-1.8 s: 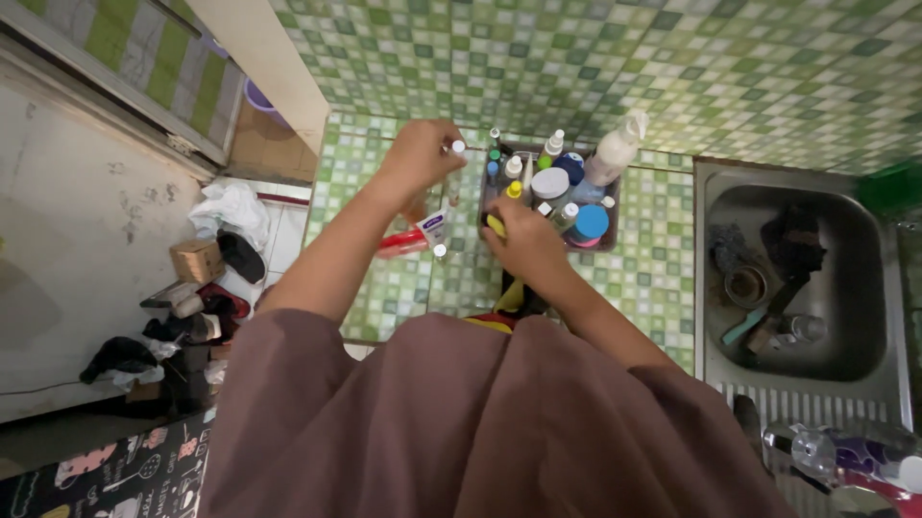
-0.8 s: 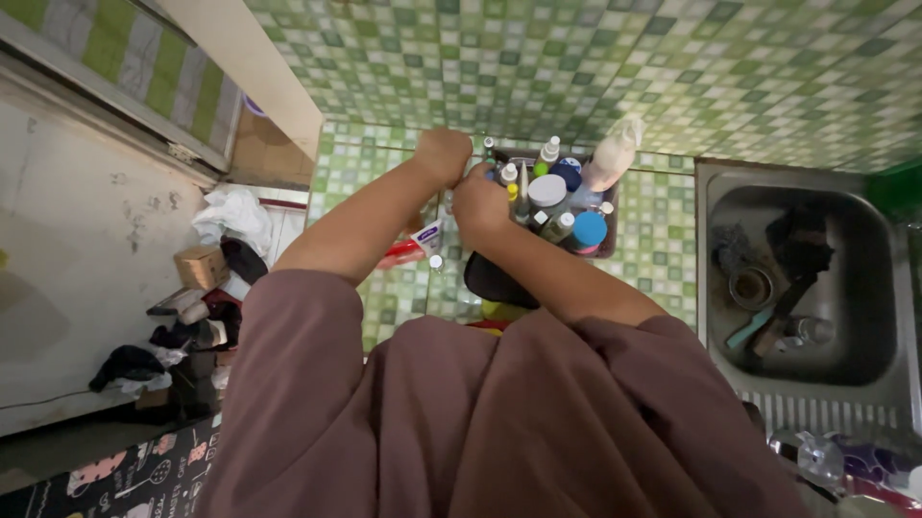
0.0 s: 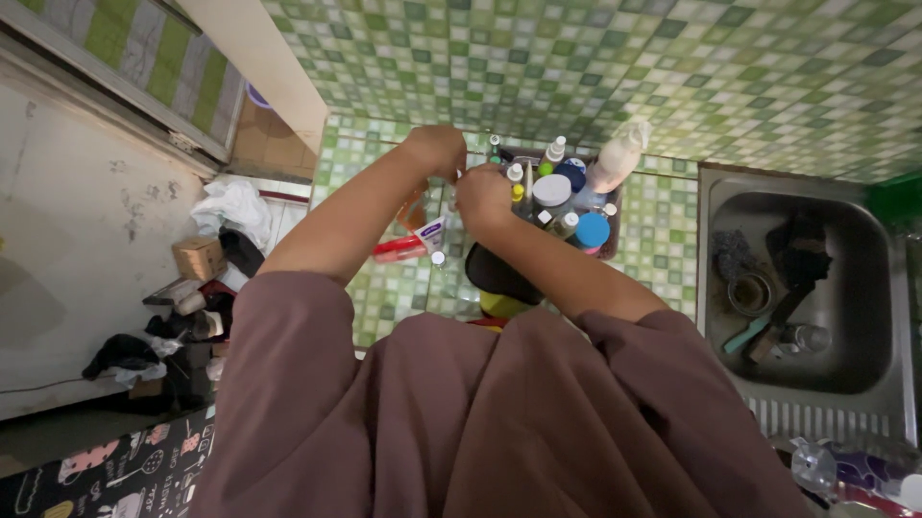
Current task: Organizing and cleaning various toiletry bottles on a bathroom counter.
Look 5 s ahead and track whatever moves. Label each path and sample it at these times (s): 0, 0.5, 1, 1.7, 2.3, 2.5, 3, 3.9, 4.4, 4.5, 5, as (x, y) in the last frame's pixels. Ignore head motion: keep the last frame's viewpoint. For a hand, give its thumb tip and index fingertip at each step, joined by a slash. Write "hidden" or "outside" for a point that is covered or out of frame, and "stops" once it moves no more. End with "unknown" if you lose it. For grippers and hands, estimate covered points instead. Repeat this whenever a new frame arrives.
black and yellow cloth: (500, 281) (502, 280) (522, 272) (542, 262) (522, 271) (524, 274) (523, 278) (530, 282) (526, 280) (520, 281) (520, 289)
left hand: (450, 188)/(459, 172) (459, 179)/(472, 160) (490, 209)/(506, 188) (530, 239)/(536, 222) (519, 240)/(531, 229) (521, 241)/(533, 231) (516, 247)/(529, 241) (530, 248)/(540, 234) (525, 236)/(539, 227) stops
right hand: (460, 202)/(483, 176) (462, 208)/(477, 193) (503, 213)/(512, 199) (587, 181)/(567, 173) (531, 229)/(519, 211) (539, 229)/(537, 207) (536, 234)/(521, 217) (551, 231)/(542, 213) (558, 235)/(551, 220) (543, 244)/(535, 227) (553, 236)/(530, 250)

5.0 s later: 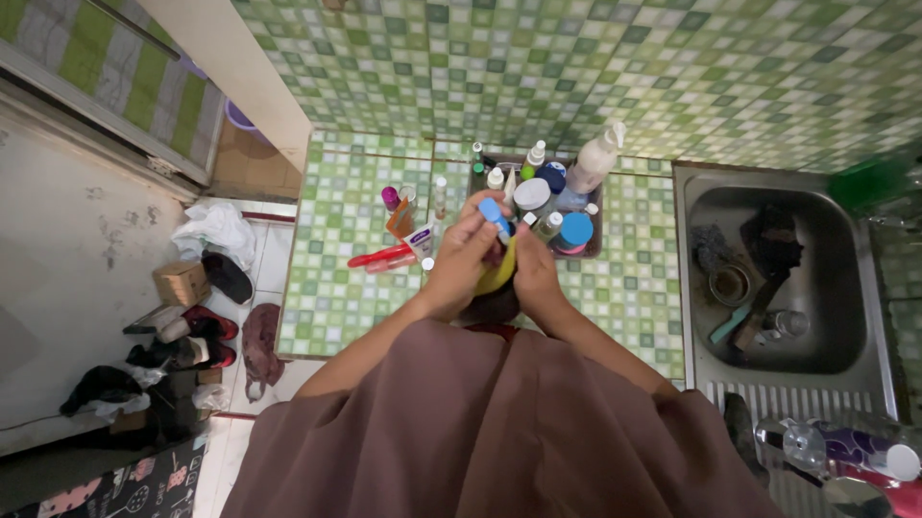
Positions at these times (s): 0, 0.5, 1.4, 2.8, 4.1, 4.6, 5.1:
small blue-capped bottle: (496, 219) (489, 219) (482, 218) (472, 206) (466, 206) (467, 203) (474, 209)
left hand: (494, 225)/(509, 220) (493, 225)/(503, 214) (468, 213)/(488, 214) (458, 202)/(477, 197) (446, 196)/(470, 197) (451, 198)/(472, 196) (467, 206)/(482, 201)
right hand: (524, 229)/(504, 245) (508, 237)/(509, 233) (507, 243)/(497, 244) (507, 233)/(508, 223) (504, 239)/(511, 215) (504, 233)/(514, 219) (498, 230)/(518, 222)

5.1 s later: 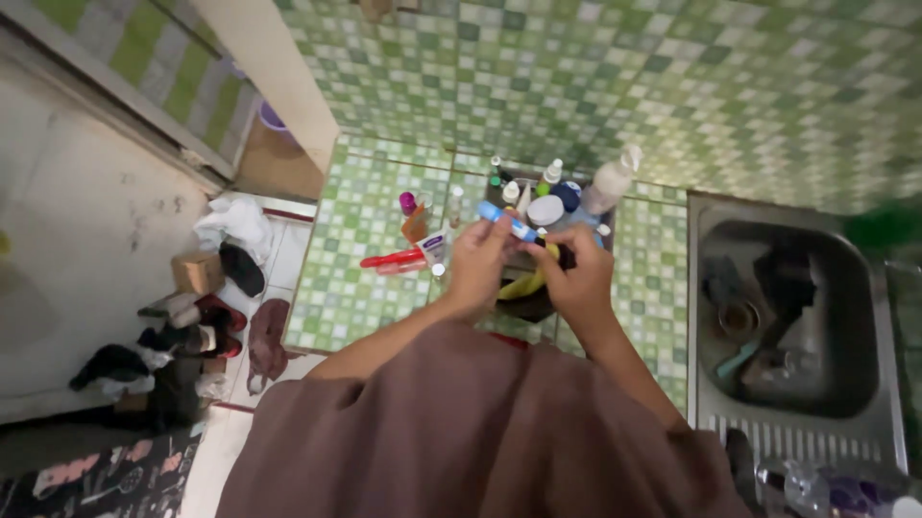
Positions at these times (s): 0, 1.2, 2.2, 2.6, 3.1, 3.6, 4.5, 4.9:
black and yellow cloth: (526, 291) (527, 289) (527, 294) (520, 286) (520, 268) (521, 263) (564, 249) (556, 242)
small blue-capped bottle: (509, 223) (509, 226) (513, 230) (495, 228) (483, 210) (492, 205) (437, 84) (482, 121)
left hand: (502, 219)/(517, 216) (511, 226)/(517, 223) (518, 232)/(522, 227) (500, 229)/(503, 222) (487, 212)/(493, 203) (496, 207)/(501, 200) (451, 93)/(445, 81) (483, 130)/(491, 116)
right hand: (531, 246)/(552, 240) (538, 248)/(546, 242) (536, 255)/(549, 249) (529, 249)/(534, 242) (516, 229)/(520, 220) (524, 228)/(534, 223) (549, 184)/(553, 162) (528, 157)/(550, 121)

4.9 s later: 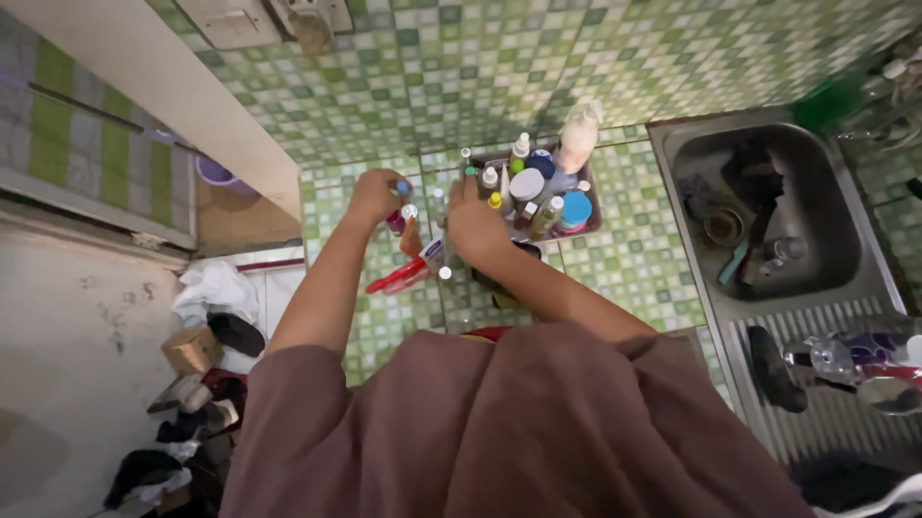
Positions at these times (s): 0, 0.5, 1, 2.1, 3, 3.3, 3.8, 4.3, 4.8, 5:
black and yellow cloth: (501, 285) (489, 281) (491, 283) (532, 302) (543, 324) (543, 319) stops
small blue-capped bottle: (401, 191) (413, 212) (416, 219) (437, 230) stops
small green-capped bottle: (470, 173) hidden hidden (523, 250) hidden hidden hidden hidden (544, 279) hidden
left hand: (404, 201)/(407, 186) (404, 217)/(416, 207) (403, 218)/(418, 209) (517, 260)/(519, 237) (531, 287)/(541, 279) (530, 286)/(532, 299) (531, 284)/(545, 296) (522, 282)/(541, 281) (528, 284)/(540, 291) (530, 284)/(538, 296)
right hand: (450, 217)/(458, 181) (447, 204)/(461, 178) (457, 199)/(460, 199) (525, 247)/(524, 230) (541, 281)/(530, 272) (542, 277)/(523, 265) (545, 281)/(528, 278) (540, 277)/(538, 260) (541, 278)/(528, 267) (544, 275)/(525, 269)

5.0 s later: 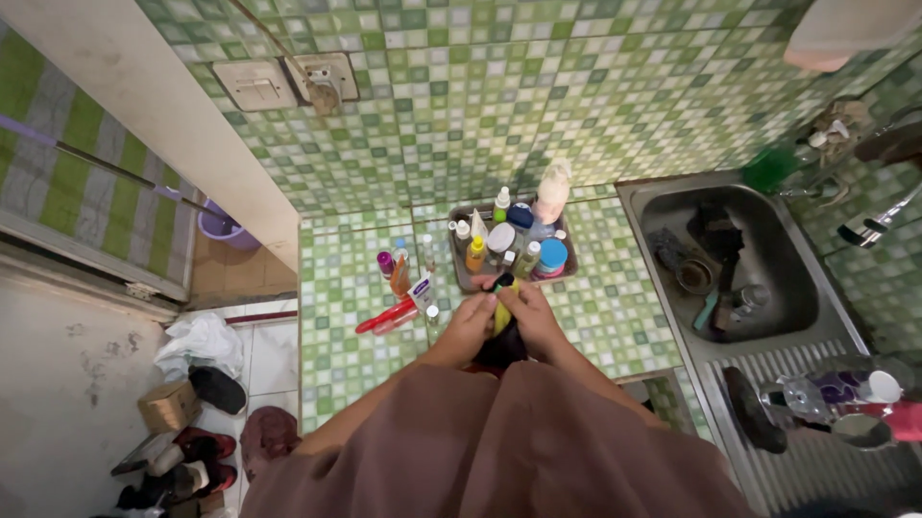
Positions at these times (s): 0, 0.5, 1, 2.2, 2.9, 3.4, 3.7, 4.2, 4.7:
black and yellow cloth: (501, 328) (498, 335) (502, 333) (484, 332) (484, 334) (483, 341) stops
left hand: (492, 298)/(500, 310) (492, 305)/(499, 314) (493, 306)/(503, 306) (470, 285)/(483, 266) (472, 283)/(488, 284) (480, 294)/(484, 286) (471, 291)/(481, 291) (455, 281)/(476, 286) (453, 277)/(477, 285)
right hand: (504, 289)/(486, 283) (504, 286)/(491, 299) (501, 295)/(496, 282) (486, 312)/(471, 298) (495, 299)/(477, 293) (485, 304)/(484, 308) (486, 308)/(469, 301) (481, 318)/(472, 312) (483, 322)/(479, 314)

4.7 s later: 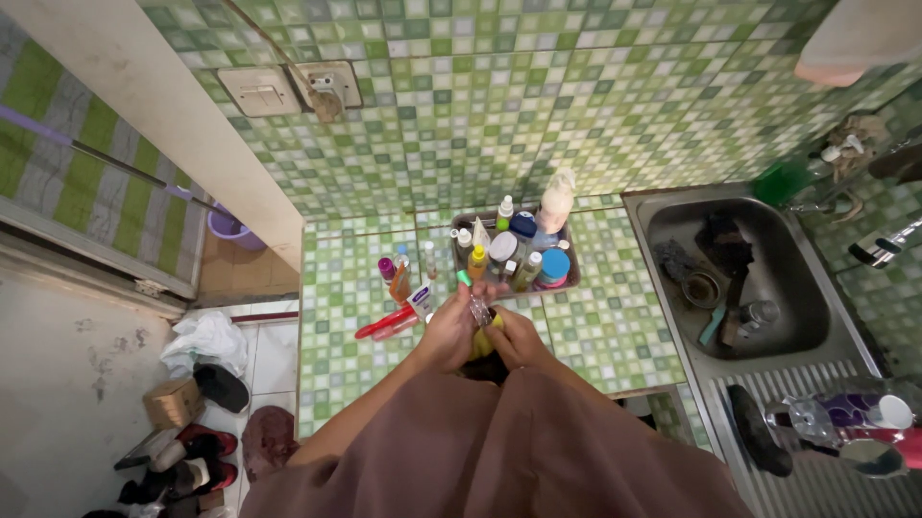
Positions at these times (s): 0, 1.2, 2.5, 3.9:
black and yellow cloth: (486, 350) (486, 327) (481, 370) (488, 299)
small green-capped bottle: (474, 298) (472, 293) (455, 300) (387, 234)
left hand: (460, 284)/(483, 292) (469, 295)/(490, 285) (464, 293)/(475, 276) (390, 246)/(385, 234)
right hand: (488, 330)/(485, 322) (493, 311)/(487, 296) (477, 321)/(470, 320) (451, 235)/(456, 226)

